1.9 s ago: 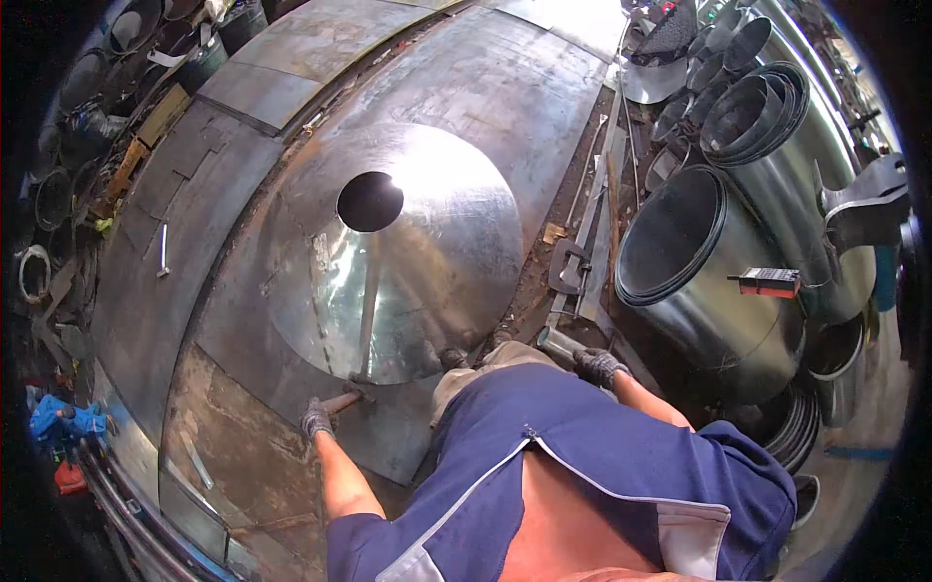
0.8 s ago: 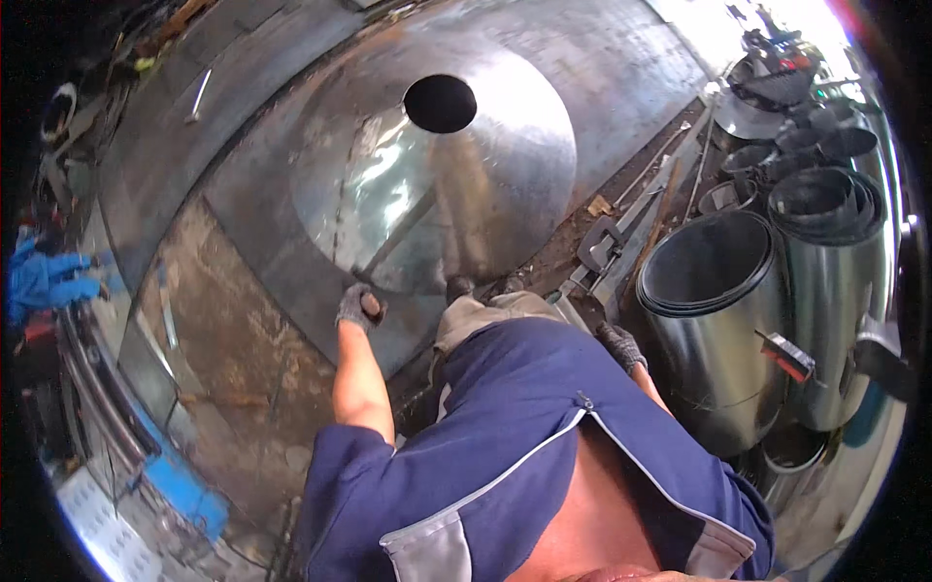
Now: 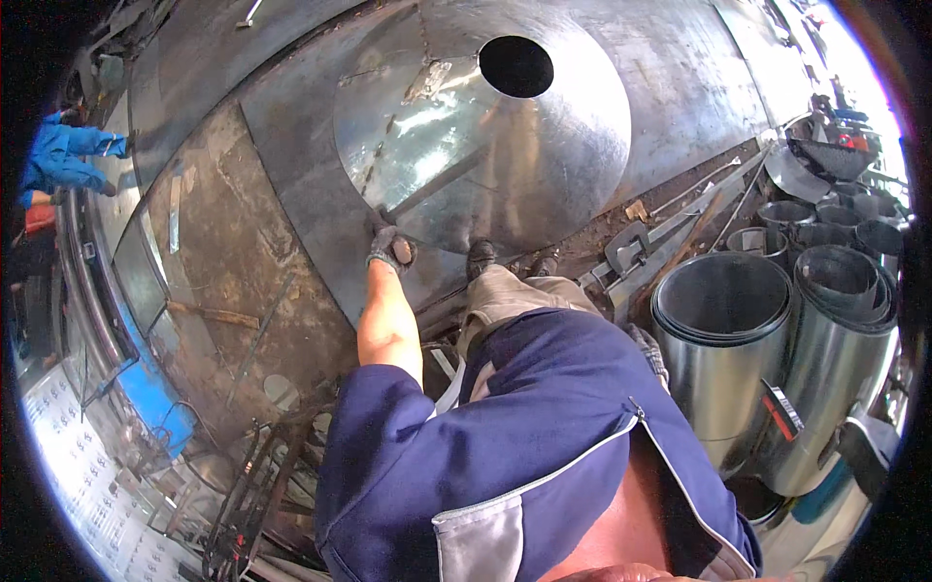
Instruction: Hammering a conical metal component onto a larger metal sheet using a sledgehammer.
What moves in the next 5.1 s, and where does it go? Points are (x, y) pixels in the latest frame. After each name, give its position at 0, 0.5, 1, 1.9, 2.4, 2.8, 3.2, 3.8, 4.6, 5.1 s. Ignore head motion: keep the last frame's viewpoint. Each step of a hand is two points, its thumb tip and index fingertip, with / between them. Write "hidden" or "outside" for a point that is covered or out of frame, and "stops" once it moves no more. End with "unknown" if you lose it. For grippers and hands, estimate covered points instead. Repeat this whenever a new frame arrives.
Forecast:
sledgehammer with wooden handle: (398, 244) (398, 261) (450, 295) (498, 313) (490, 307) (473, 313) (451, 315) (450, 318) (535, 126) (555, 72)
left hand: (399, 225)/(398, 234) (401, 260)/(400, 268) (442, 295)/(447, 305) (491, 342)/(493, 351) (480, 319)/(486, 326) (466, 318)/(476, 320) (449, 329)/(457, 333) (440, 397)/(444, 404) (480, 282)/(446, 261) (560, 155)/(540, 154)
right hand: (634, 328)/(627, 331) (632, 333)/(625, 336) (642, 317)/(633, 321) (613, 307)/(610, 304) (620, 312)/(616, 311) (607, 300)/(607, 298) (592, 296)/(593, 291) (475, 254)/(481, 264) (544, 73)/(543, 84) (543, 51)/(546, 62)

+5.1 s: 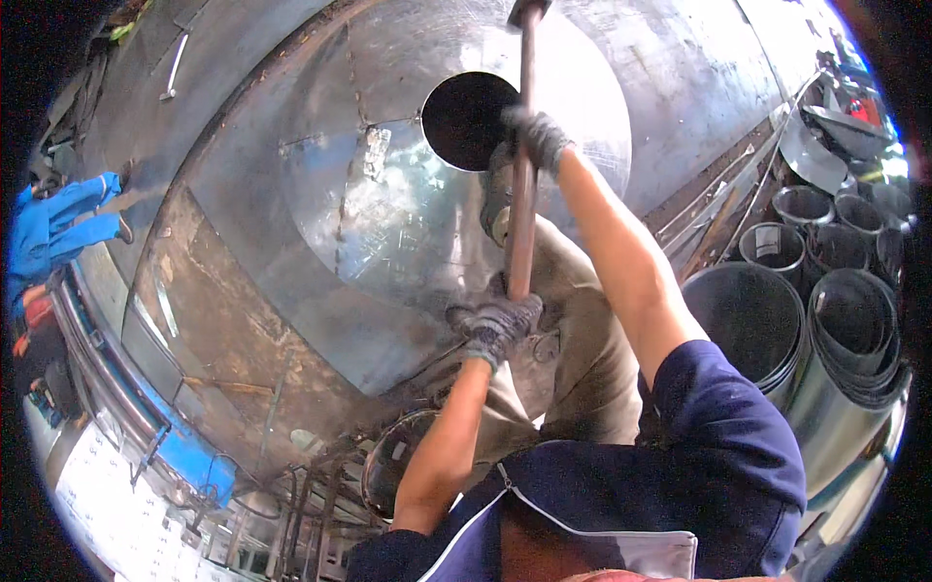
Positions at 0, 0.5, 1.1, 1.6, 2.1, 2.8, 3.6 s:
sledgehammer with wooden handle: (526, 153) (573, 145) (553, 174) (575, 126) (614, 188) (578, 187) (576, 198)
left hand: (534, 296)/(512, 283) (522, 318)/(499, 295) (534, 350)/(512, 329) (541, 296)/(522, 273) (541, 344)/(526, 324) (532, 349)/(517, 328) (527, 349)/(507, 331)
right hand: (506, 116)/(512, 127) (539, 143)/(537, 149) (529, 183)/(527, 190) (547, 105)/(549, 112) (579, 205)/(572, 211) (552, 195)/(548, 201) (552, 199)/(548, 210)

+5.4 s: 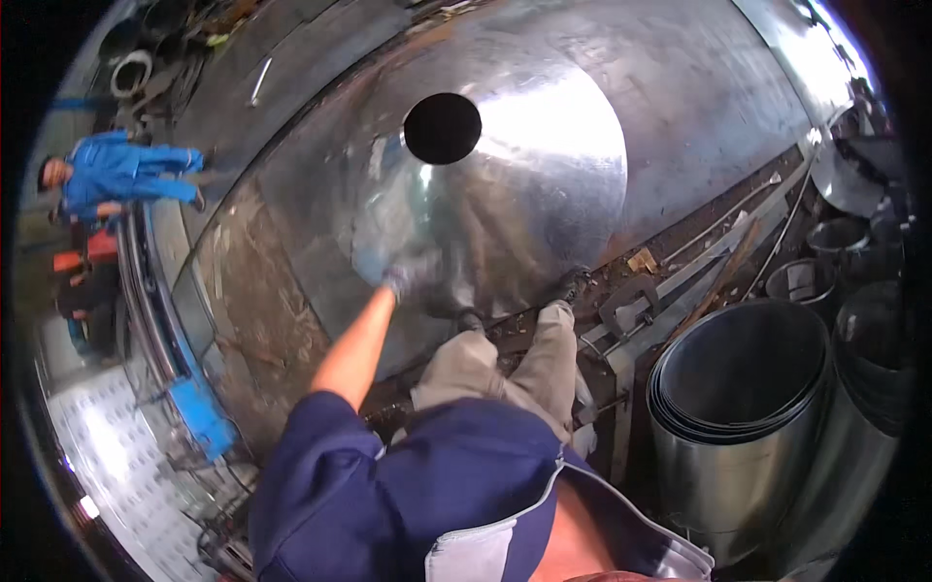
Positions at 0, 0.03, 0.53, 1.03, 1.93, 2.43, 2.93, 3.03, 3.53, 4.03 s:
sledgehammer with wooden handle: hidden hidden hidden hidden (552, 314) (456, 290) (424, 154) (447, 151) (421, 176) (439, 186)
left hand: (428, 276)/(434, 263) (424, 264)/(427, 250) (366, 345)/(362, 341) (412, 357)/(408, 350) (533, 268)/(542, 275) (382, 271)/(392, 276) (398, 134)/(405, 142) (425, 135)/(430, 140) (404, 156)/(411, 161) (425, 166)/(429, 171)
right hand: (579, 458)/(579, 465) (581, 458)/(581, 466) (598, 471)/(601, 477) (644, 432)/(651, 434) (645, 412)/(656, 379) (660, 307)/(660, 279) (556, 173)/(555, 158) (564, 181)/(565, 167) (568, 156)/(562, 142) (581, 171)/(575, 156)

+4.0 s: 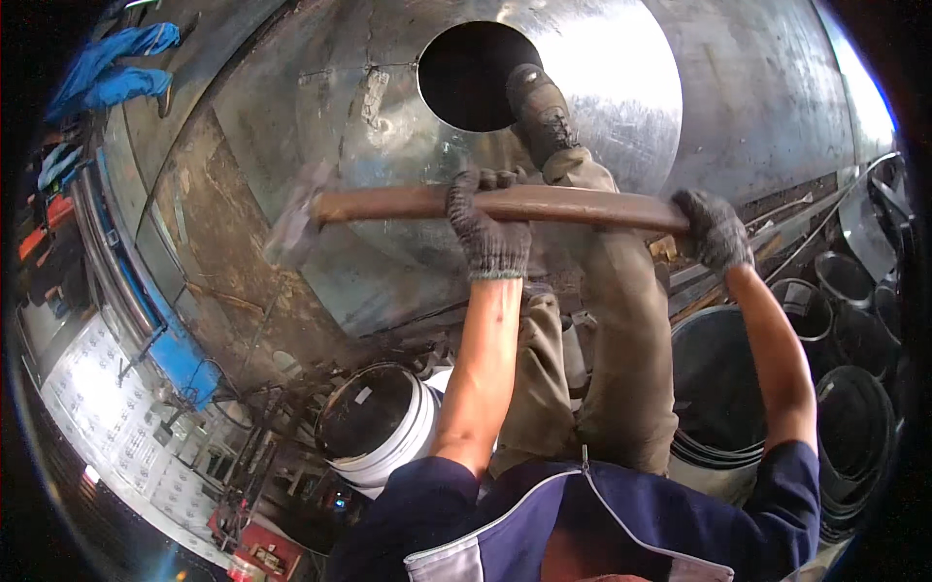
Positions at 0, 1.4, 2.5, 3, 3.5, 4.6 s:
sledgehammer with wooden handle: (488, 204) (539, 308) (542, 365) (661, 359) (675, 383) (627, 365)
left hand: (471, 172)/(477, 181) (494, 271)/(516, 276) (526, 336)/(536, 345) (442, 421)/(439, 417) (500, 428)/(496, 418) (382, 455)/(365, 466)
right hand: (680, 228)/(678, 203) (714, 346)/(719, 325) (567, 407)/(574, 376) (645, 371)/(650, 371) (673, 401)/(676, 399) (621, 387)/(627, 384)

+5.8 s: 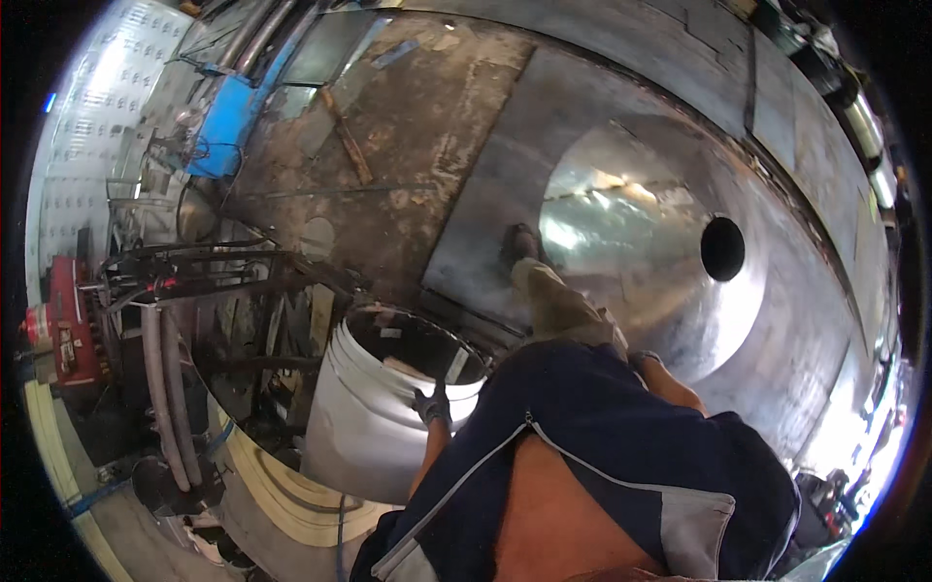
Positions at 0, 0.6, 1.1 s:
left hand: (440, 378)/(417, 389) (384, 260)/(377, 258) (407, 299)/(402, 296)
right hand: (620, 356)/(628, 358) (605, 266)/(607, 275) (585, 256)/(593, 267)

